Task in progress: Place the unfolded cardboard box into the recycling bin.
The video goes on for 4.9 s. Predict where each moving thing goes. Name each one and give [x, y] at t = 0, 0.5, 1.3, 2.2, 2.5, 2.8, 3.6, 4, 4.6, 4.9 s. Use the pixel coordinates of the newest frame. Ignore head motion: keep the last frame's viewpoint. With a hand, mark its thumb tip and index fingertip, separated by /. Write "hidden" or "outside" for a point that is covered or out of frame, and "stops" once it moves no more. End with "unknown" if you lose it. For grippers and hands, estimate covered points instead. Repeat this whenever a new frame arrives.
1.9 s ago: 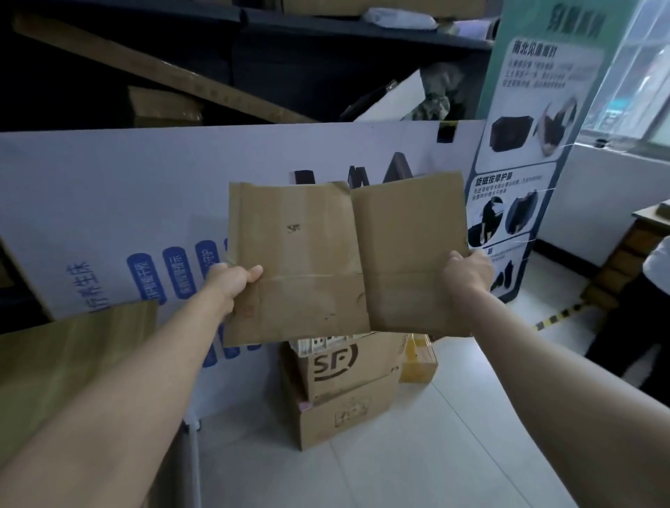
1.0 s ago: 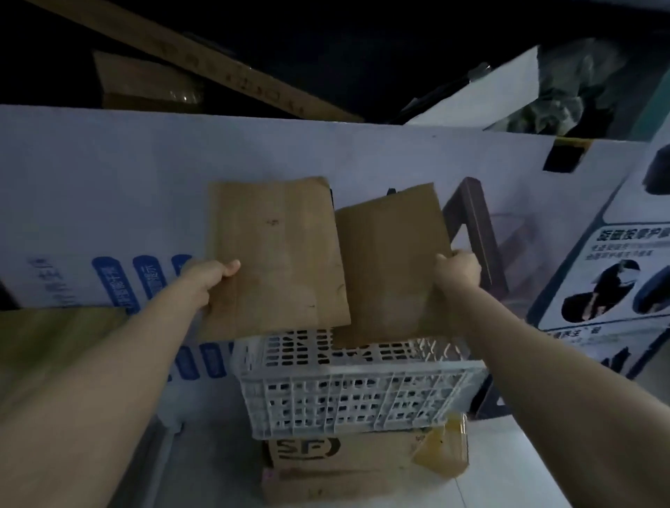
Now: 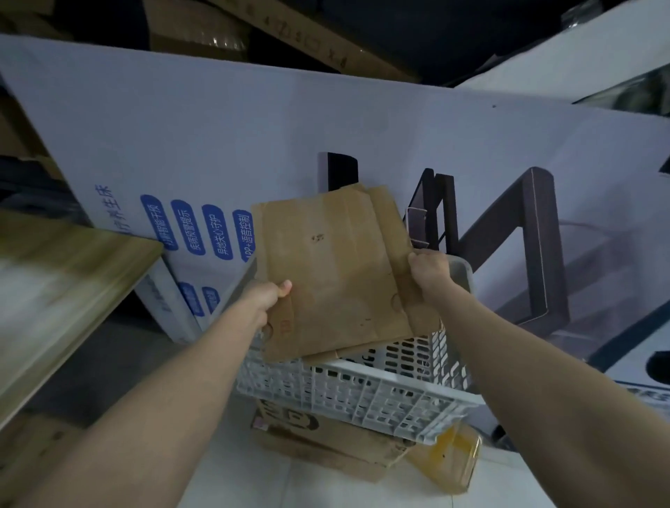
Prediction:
flattened cardboard box with tape and small black mark: [327, 272] [332, 265] [358, 300] [344, 336] [345, 340] [345, 340] [334, 327] [334, 327] hidden hidden
left hand: [293, 285]/[284, 287] [301, 282]/[290, 291] [309, 292]/[276, 291] [311, 323]/[301, 318] [306, 325]/[296, 319] [303, 327]/[296, 318] [269, 189]/[267, 173] outside outside outside
right hand: [411, 256]/[409, 258] [391, 233]/[388, 253] [403, 278]/[403, 276] [390, 326]/[387, 335] [392, 328]/[396, 332] [393, 330]/[398, 333] [322, 186]/[335, 163] [23, 151]/[43, 79] outside outside

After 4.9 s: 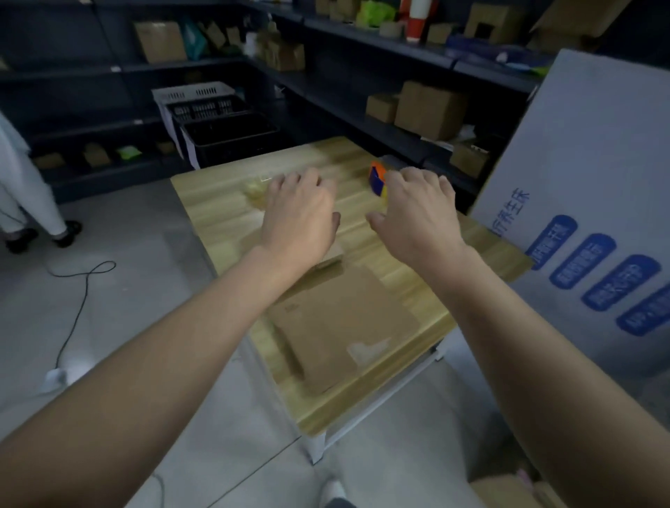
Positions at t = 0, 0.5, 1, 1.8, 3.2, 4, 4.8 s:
larger flattened cardboard box with printed corner: [343, 323] [343, 323] [342, 322] [355, 322] [348, 287] outside outside
small flattened cardboard box with slit flaps: [256, 244] [256, 244] [256, 244] [256, 244] [290, 212] [433, 274] outside
left hand: [337, 207]/[326, 184] [313, 213]/[317, 203] [330, 284]/[341, 264] [332, 284]/[332, 278] [307, 218]/[311, 215] [458, 259]/[458, 248] outside
right hand: [369, 210]/[388, 183] [353, 237]/[370, 232] [355, 327]/[390, 334] [365, 313]/[376, 332] [359, 278]/[364, 296] outside outside

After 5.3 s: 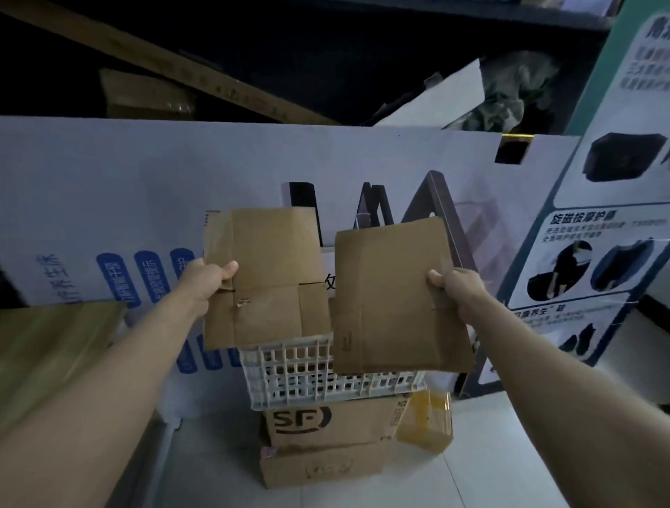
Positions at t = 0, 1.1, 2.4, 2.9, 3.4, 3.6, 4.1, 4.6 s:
larger flattened cardboard box with printed corner: [398, 296] [369, 272] [358, 284] [381, 290] [371, 315] [367, 326] stops
small flattened cardboard box with slit flaps: [267, 278] [332, 276] [318, 272] [340, 282] [330, 307] [324, 315] [324, 321] [326, 312]
left hand: [238, 262]/[228, 263] [303, 282]/[299, 287] [313, 285]/[312, 293] [310, 299]/[302, 312] [311, 319]/[295, 332] [309, 323]/[289, 337] [305, 325]/[284, 329] [305, 319]/[290, 321]
right hand: [429, 269]/[434, 273] [358, 251]/[359, 260] [334, 263]/[337, 273] [356, 280]/[356, 281] [349, 305]/[354, 307] [344, 313]/[350, 316] [345, 320]/[361, 320] [350, 313]/[357, 315]

